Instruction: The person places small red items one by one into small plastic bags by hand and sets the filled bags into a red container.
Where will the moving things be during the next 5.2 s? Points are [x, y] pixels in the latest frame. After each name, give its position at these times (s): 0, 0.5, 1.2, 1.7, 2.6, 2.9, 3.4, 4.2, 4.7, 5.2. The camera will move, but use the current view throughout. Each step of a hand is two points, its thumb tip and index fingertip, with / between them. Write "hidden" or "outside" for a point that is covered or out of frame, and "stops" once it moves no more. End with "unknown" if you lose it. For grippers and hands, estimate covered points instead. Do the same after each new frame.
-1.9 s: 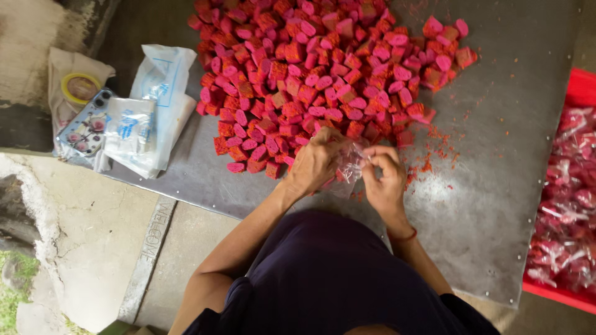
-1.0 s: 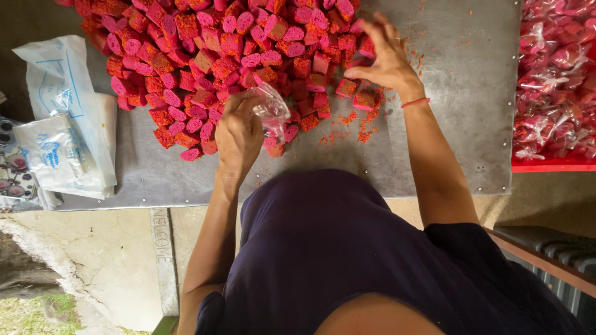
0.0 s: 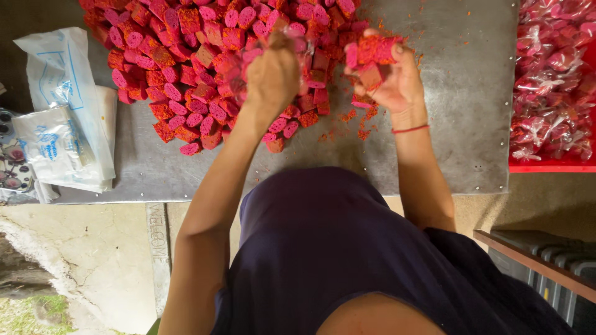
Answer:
small clear plastic bag: [279, 54] [304, 67] [293, 41] [298, 18] [282, 24] [280, 32] [261, 61] [307, 76] [318, 108] [425, 88]
handful of red snack pieces: [371, 60] [335, 58] [299, 15] [300, 36] [281, 43] [281, 52] [260, 78] [310, 88] [320, 112] [421, 87]
left hand: [286, 60]/[285, 49] [323, 89]/[307, 35] [292, 46]/[295, 1] [286, 26]/outside [271, 7]/outside [267, 5]/outside [261, 30]/[273, 42] [309, 63]/[302, 56] [320, 97]/[319, 96] [317, 114]/[312, 100]
right hand: [392, 52]/[372, 37] [351, 37]/[325, 34] [317, 42]/outside [317, 29]/[327, 22] [313, 26]/[319, 33] [310, 23]/[312, 27] [295, 54]/[296, 49] [322, 77]/[315, 65] [334, 92]/[334, 88] [455, 92]/[451, 84]

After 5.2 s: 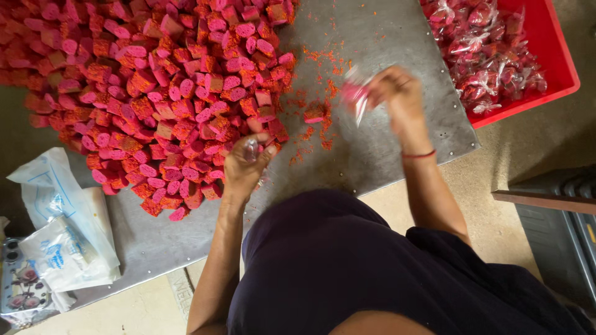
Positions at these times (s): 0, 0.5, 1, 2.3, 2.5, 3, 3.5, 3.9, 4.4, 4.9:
small clear plastic bag: [356, 93] [480, 4] hidden hidden hidden hidden hidden hidden hidden hidden
small clear plastic bag: [251, 149] [275, 167] [266, 153] [266, 92] [247, 89] [183, 138] [208, 158] [226, 146] [209, 142] [221, 129]
handful of red snack pieces: [352, 93] [474, 6] hidden hidden hidden hidden hidden hidden hidden hidden
handful of red snack pieces: hidden hidden hidden hidden hidden hidden hidden [259, 62] [287, 51] [314, 99]
left hand: [271, 149]/[263, 139] [291, 165]/[288, 156] [279, 149]/[264, 129] [241, 81]/[240, 85] [261, 101]/[263, 100] [202, 148]/[203, 140] [237, 162]/[219, 142] [240, 162]/[224, 141] [229, 162]/[208, 143] [231, 147]/[209, 125]
right hand: [382, 87]/[375, 82] outside outside [282, 91]/[291, 78] [277, 107]/[289, 98] [255, 53]/outside [242, 83]/[241, 38] [255, 83]/[251, 63] [300, 32]/[287, 32] [315, 101]/[309, 87]

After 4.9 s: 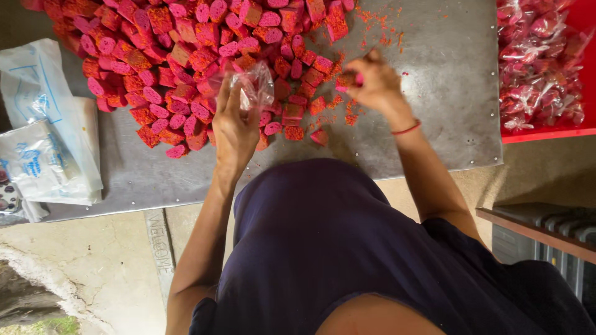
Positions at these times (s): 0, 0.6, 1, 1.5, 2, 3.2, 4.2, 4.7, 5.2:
small clear plastic bag: [250, 86] [273, 60] [296, 63] [272, 13] [239, 35] [283, 51] [294, 77] [343, 95] hidden
handful of red snack pieces: [349, 81] [316, 83] [305, 54] [271, 24] [239, 47] [285, 56] [293, 90] [343, 100] hidden
left hand: [254, 107]/[238, 77] [290, 82]/[291, 38] [293, 72]/[287, 24] [266, 5]/outside outside [257, 27]/[260, 23] [296, 53]/[301, 47] [320, 67]/[321, 59] [182, 108]/[175, 99]
right hand: [349, 84]/[348, 67] [311, 59]/[303, 57] [312, 67]/[298, 36] [304, 32]/[308, 8] [263, 36]/[258, 3] [310, 30]/[307, 23] [303, 51]/[303, 43] [374, 78]/[372, 76] outside

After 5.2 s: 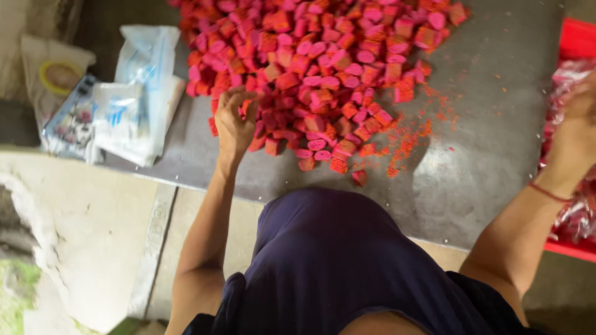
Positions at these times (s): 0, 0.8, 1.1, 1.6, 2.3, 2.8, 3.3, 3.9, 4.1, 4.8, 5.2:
flat stack of small plastic bags: [116, 112] [115, 109] [80, 91] [337, 154] [355, 123] [329, 124] [357, 101] [360, 121] stops
clear wrapper with blue print: [116, 113] [115, 109] [80, 91] [336, 157] [340, 128] [380, 111] [348, 125] [279, 134] [262, 139] outside outside
left hand: [251, 103]/[249, 94] [126, 116]/[115, 109] [87, 104]/[91, 106] [334, 137]/[337, 124] [330, 135]/[339, 117] [326, 133]/[321, 118] [337, 123]/[335, 96] [266, 132]/[274, 114] [257, 134]/[264, 116] outside outside
right hand: [570, 92]/[567, 84] [409, 138]/[408, 134] [404, 139]/[402, 135] [346, 150]/[349, 126] [377, 119]/[375, 114] [425, 88]/[419, 80] [367, 117]/[356, 107] [289, 128]/[282, 117] [269, 132]/[257, 121] [289, 126]/[285, 120] [296, 123]/[293, 118]

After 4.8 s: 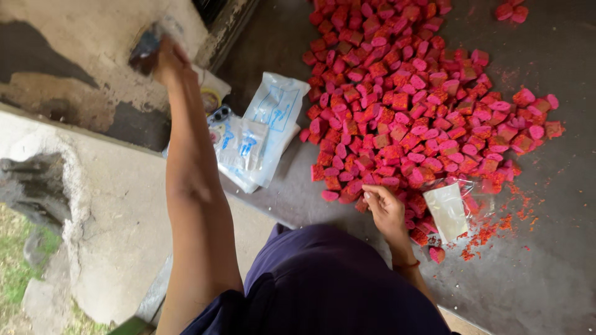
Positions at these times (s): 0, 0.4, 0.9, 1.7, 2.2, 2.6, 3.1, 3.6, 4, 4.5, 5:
clear wrapper with blue print: [151, 42] [122, 45] [148, 41] [163, 42] [175, 42] stops
small clear plastic bag: hidden hidden hidden hidden hidden [484, 217] [438, 210] [421, 206] [410, 218] [358, 203] [384, 168]
handful of red snack pieces: hidden hidden hidden hidden hidden hidden hidden hidden hidden [485, 184] [474, 204]
left hand: [165, 33]/[162, 46] [129, 35]/[132, 33] [181, 64]/[155, 30] [371, 131]/[377, 115] [456, 204]/[458, 202] [464, 216]/[460, 203] [407, 193]/[409, 186] [411, 194]/[407, 197] [418, 223]/[422, 213] [362, 208]/[370, 193] [409, 192]/[423, 170]
right hand: [367, 194]/[364, 187] [370, 193]/[368, 187] [381, 188]/[379, 183] [474, 170]/[487, 174] [456, 213]/[459, 209] [512, 216]/[509, 217] [487, 209]/[479, 214] [472, 216]/[486, 212] [438, 223]/[435, 218] [470, 185]/[495, 169] [484, 204]/[476, 187]

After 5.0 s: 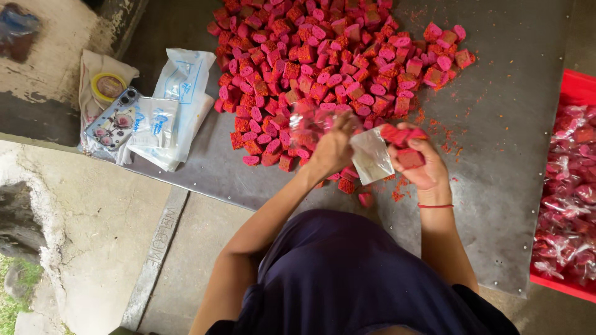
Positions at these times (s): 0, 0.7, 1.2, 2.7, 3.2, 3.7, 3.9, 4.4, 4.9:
flat stack of small plastic bags: [372, 155] [372, 155] [372, 155] [372, 155] [372, 155] [372, 155] [372, 155] [392, 170] [392, 177]
small clear plastic bag: [317, 126] [386, 114] [386, 118] [394, 161] hidden hidden hidden hidden hidden
handful of red snack pieces: [404, 145] [390, 111] [384, 130] [393, 167] hidden hidden hidden hidden hidden
left hand: [345, 145]/[354, 121] [389, 123]/[397, 102] [383, 96]/[384, 77] [395, 147]/[397, 147] [375, 154]/[375, 138] [373, 151]/[371, 142] [376, 170]/[373, 149] [371, 166]/[371, 151] [377, 190]/[383, 168]
right hand: [412, 143]/[404, 128] [402, 139]/[400, 111] [408, 107]/[405, 109] [408, 154]/[410, 148] unknown

